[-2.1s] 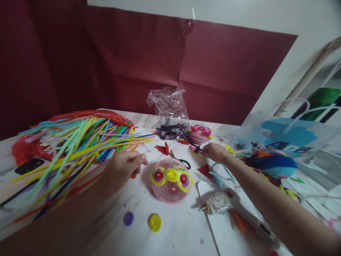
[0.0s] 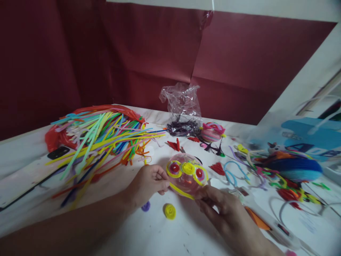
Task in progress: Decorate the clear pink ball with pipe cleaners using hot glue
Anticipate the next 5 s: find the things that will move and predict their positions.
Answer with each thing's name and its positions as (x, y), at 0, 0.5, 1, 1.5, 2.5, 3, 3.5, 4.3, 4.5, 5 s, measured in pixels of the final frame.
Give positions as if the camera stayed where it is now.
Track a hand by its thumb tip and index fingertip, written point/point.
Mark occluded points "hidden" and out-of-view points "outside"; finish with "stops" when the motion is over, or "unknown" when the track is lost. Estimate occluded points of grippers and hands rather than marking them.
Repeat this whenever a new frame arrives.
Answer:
short yellow pipe cleaner: (182, 192) (185, 189) (185, 184) (188, 184) (189, 185) stops
left hand: (171, 183)/(167, 181) (175, 180)/(170, 153) (187, 193)/(185, 152) (182, 177)/(186, 153) (183, 178)/(185, 154) stops
right hand: (200, 197)/(196, 204) (201, 197)/(199, 204) (201, 192)/(201, 199) (203, 190)/(202, 195) (202, 184)/(204, 162) (201, 181)/(203, 161) (199, 182)/(199, 161) (199, 183)/(200, 161) (197, 185)/(200, 160) (197, 188)/(204, 158)

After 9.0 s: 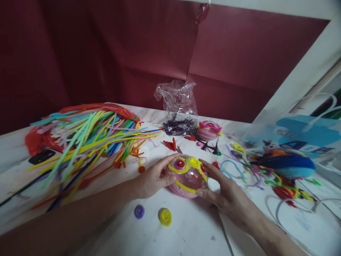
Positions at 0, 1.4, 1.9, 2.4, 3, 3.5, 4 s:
right hand: (196, 186)/(197, 161) (196, 186)/(197, 161) (197, 181)/(199, 164) (202, 182)/(198, 185) stops

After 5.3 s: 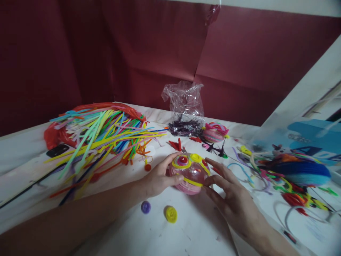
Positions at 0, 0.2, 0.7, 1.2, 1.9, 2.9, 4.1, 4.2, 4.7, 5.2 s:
clear pink decorated ball: (189, 174) (189, 174) (189, 174) (189, 172) (189, 173) (189, 173) (187, 172) (187, 172) (165, 175) (145, 191)
short yellow pipe cleaner: (192, 183) (192, 182) (192, 182) (193, 181) (193, 181) (190, 180) (192, 175) (192, 175) (190, 167) (170, 162)
left hand: (186, 178)/(183, 154) (186, 177)/(183, 154) (186, 178)/(183, 154) (186, 177)/(183, 153) (186, 177)/(184, 154) (188, 180)/(184, 153) (190, 180)/(183, 153) (190, 180)/(184, 154) (165, 175)/(168, 159) (135, 196)/(154, 169)
right hand: (207, 183)/(202, 187) (208, 183)/(202, 186) (208, 183)/(201, 185) (209, 182)/(204, 185) (209, 182)/(203, 185) (207, 182)/(201, 184) (206, 183)/(202, 186) (206, 183)/(202, 186) (202, 181)/(203, 186) (181, 165)/(180, 169)

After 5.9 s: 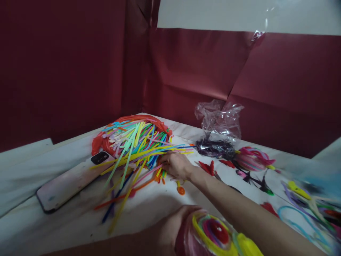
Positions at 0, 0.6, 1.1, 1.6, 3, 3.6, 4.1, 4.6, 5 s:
clear pink decorated ball: (208, 238) (221, 251) hidden hidden (238, 225) (229, 207) (239, 219) (218, 169) (207, 164)
long pink pipe cleaner: (150, 171) (140, 147) (261, 202) (312, 233) outside outside (284, 255) (286, 245) (201, 213)
yellow pipe cleaner coil: hidden hidden hidden hidden outside (212, 233) (211, 218) (210, 202) (201, 197)
left hand: (196, 232)/(208, 214) outside/(216, 217) unknown
right hand: (160, 167)/(161, 163) (172, 148)/(168, 148) (324, 237)/(293, 230) outside outside outside outside outside (213, 218)/(217, 234)

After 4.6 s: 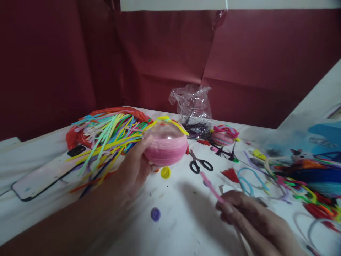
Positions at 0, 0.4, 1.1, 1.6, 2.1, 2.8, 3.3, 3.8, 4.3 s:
clear pink decorated ball: (165, 143) (160, 141) (121, 111) (176, 168) (182, 179) (182, 180) (183, 182) (182, 181) (183, 184)
long pink pipe cleaner: (214, 191) (155, 180) (145, 181) (177, 195) (218, 214) (188, 189) (189, 193) (189, 194) (193, 194)
yellow pipe cleaner coil: (166, 172) (162, 170) (132, 166) (135, 166) stops
left hand: (151, 132)/(160, 127) (147, 132)/(158, 129) (100, 102)/(113, 89) (169, 158)/(172, 154) (181, 176)/(171, 158) (184, 186)/(173, 162) (178, 175)/(175, 162) (180, 177)/(178, 161) (182, 184)/(187, 166)
right hand: (218, 207)/(214, 216) (164, 183)/(165, 193) (155, 184)/(149, 189) unknown

